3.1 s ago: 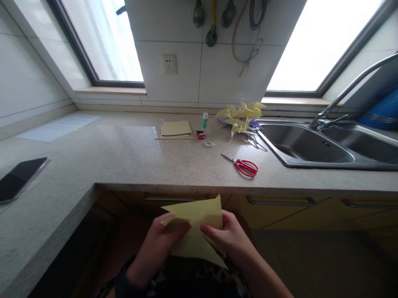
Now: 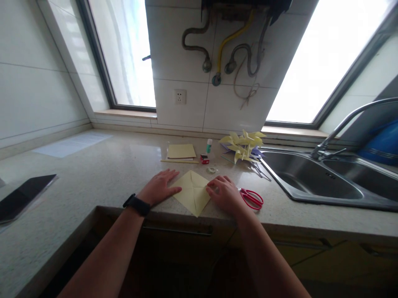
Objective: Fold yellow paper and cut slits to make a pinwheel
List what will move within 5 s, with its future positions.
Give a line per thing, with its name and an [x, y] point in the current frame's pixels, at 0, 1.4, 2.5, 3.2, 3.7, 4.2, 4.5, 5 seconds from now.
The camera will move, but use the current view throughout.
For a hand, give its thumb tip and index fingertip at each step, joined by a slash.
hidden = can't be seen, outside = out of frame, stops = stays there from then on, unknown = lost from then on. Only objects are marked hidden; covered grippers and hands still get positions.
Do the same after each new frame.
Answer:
yellow square paper with slits: [193, 190] [194, 191] [197, 202] [196, 190] [196, 192] [195, 194] [193, 195] [197, 195]
left hand: [181, 188]/[179, 172] [178, 184]/[180, 178] [182, 221]/[188, 199] [179, 194]/[182, 189] [178, 195]/[179, 189] [178, 197]/[182, 191] [176, 198]/[182, 190] [192, 215]/[197, 204]
right hand: [208, 188]/[208, 187] [210, 189]/[206, 184] [211, 220]/[202, 204] [214, 195]/[212, 190] [214, 196]/[211, 186] [213, 198]/[206, 195] [211, 198]/[205, 196] [210, 200]/[207, 194]

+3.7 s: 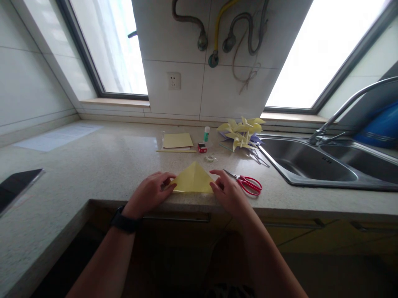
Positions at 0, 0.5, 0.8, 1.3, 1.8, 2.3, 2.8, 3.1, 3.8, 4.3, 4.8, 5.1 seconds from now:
yellow square paper with slits: [194, 180] [193, 183] [191, 184] [195, 184] [195, 192] [206, 205] [220, 239] [212, 227] [212, 221] [204, 229] [195, 230] [203, 230]
left hand: [175, 184]/[177, 178] [175, 186]/[179, 180] [173, 187]/[179, 179] [190, 204]/[195, 193] [190, 207]/[195, 204] [187, 212]/[197, 206] [194, 224]/[202, 224] [196, 226]/[197, 230] [202, 234]/[205, 236] [199, 229]/[202, 224] [200, 233]/[199, 221] [198, 231]/[193, 210]
right hand: [213, 184]/[210, 174] [212, 186]/[205, 183] [209, 186]/[204, 185] [209, 188]/[206, 182] [203, 209]/[201, 204] [217, 220]/[212, 213] [204, 256]/[201, 217] outside/[216, 221] [210, 233]/[207, 215] [210, 231]/[204, 231] [212, 227]/[211, 227] [217, 223]/[216, 222]

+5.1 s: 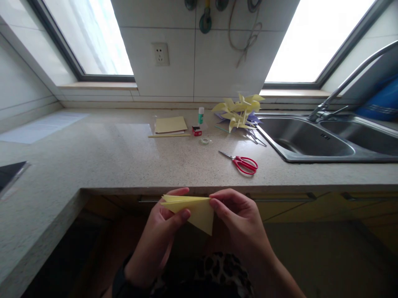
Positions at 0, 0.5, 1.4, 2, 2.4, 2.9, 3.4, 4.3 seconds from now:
yellow square paper with slits: [195, 209] [189, 219] [188, 208] [185, 189] stops
red-handled scissors: [241, 163] [241, 163] [241, 163] [238, 161] [237, 162] [218, 190] [212, 196] [213, 198]
left hand: [190, 210]/[186, 191] [195, 209]/[197, 203] [200, 202]/[202, 200] [200, 184]/[199, 185] [201, 179]/[200, 179] [200, 178]/[198, 178] stops
right hand: [209, 202]/[209, 201] [202, 205]/[204, 212] [204, 199]/[204, 206] [240, 161]/[240, 159] [240, 166]/[242, 169] [210, 202]/[214, 196] [207, 208]/[216, 203] [208, 205]/[217, 204]

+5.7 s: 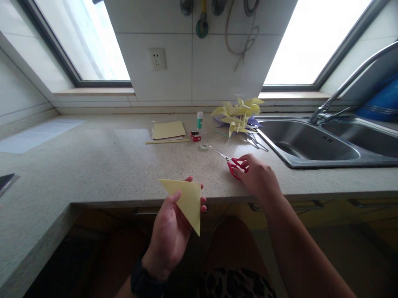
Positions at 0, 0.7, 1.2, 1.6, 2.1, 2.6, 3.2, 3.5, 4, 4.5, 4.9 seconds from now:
yellow square paper with slits: [187, 199] [190, 200] [188, 197] [197, 200] [201, 200] [193, 207] [200, 214] [202, 213] [202, 211] [198, 210] [198, 200]
left hand: [182, 190]/[189, 180] [179, 189]/[193, 179] [187, 194]/[188, 178] [189, 198]/[191, 186] [197, 205]/[200, 208] [190, 205]/[190, 206] [186, 212]/[191, 210] [179, 207]/[187, 202] [188, 201]/[189, 192] [180, 199]/[188, 189] [169, 190]/[178, 186]
right hand: [236, 167]/[239, 164] [239, 162]/[241, 167] [191, 212]/[197, 194] [213, 199]/[212, 204] [222, 199]/[220, 204] [221, 220]/[221, 197] [226, 207]/[226, 212] [224, 200]/[227, 211] [228, 196]/[222, 190] [226, 198]/[220, 192] [224, 188]/[219, 186]

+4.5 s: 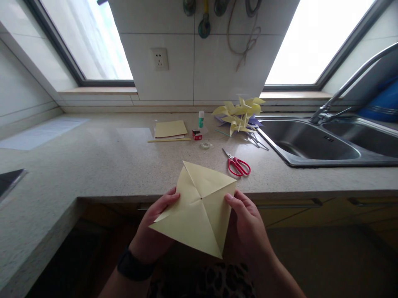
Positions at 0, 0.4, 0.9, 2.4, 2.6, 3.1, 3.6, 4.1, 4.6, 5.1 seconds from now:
yellow square paper with slits: [200, 204] [200, 195] [201, 173] [196, 172] [193, 173] [193, 172] [191, 172] [186, 175] [189, 158] [191, 149]
left hand: [182, 194]/[190, 185] [172, 186]/[180, 182] [175, 193]/[178, 179] [189, 196]/[193, 178] [172, 206]/[182, 210] [197, 197]/[203, 202] [194, 199]/[198, 205] [194, 190]/[197, 192] [190, 175]/[195, 202] [195, 157]/[195, 160]
right hand: [226, 194]/[220, 188] [224, 183]/[220, 182] [215, 170]/[220, 170] [212, 204]/[207, 187] [215, 205]/[210, 202] [208, 202]/[203, 196] [205, 201]/[200, 199] [203, 201]/[200, 197] [203, 168]/[204, 165] [199, 160]/[199, 162]

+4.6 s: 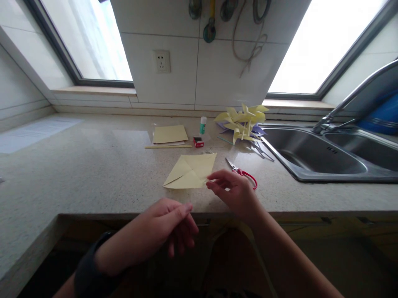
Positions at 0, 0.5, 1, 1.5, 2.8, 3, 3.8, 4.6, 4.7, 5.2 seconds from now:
yellow square paper with slits: [191, 171] [193, 160] [192, 156] [188, 155] [189, 145] [193, 147] [191, 151] [183, 156] [182, 157] [180, 158]
left hand: [194, 196]/[198, 228] [197, 170]/[197, 172] [194, 168]/[201, 157] [197, 170]/[193, 177] [195, 166]/[192, 173] [192, 164]/[189, 171] [181, 151]/[174, 157] [180, 167]/[185, 179] [181, 168]/[185, 177] [180, 174]/[170, 155]
right hand: [207, 184]/[207, 179] [202, 171]/[200, 173] [200, 161]/[200, 166] [202, 165]/[204, 168] [211, 154]/[213, 153] [216, 151]/[222, 148] [209, 164]/[207, 164] [187, 179]/[186, 180] [186, 181]/[184, 182] [184, 181]/[178, 180]

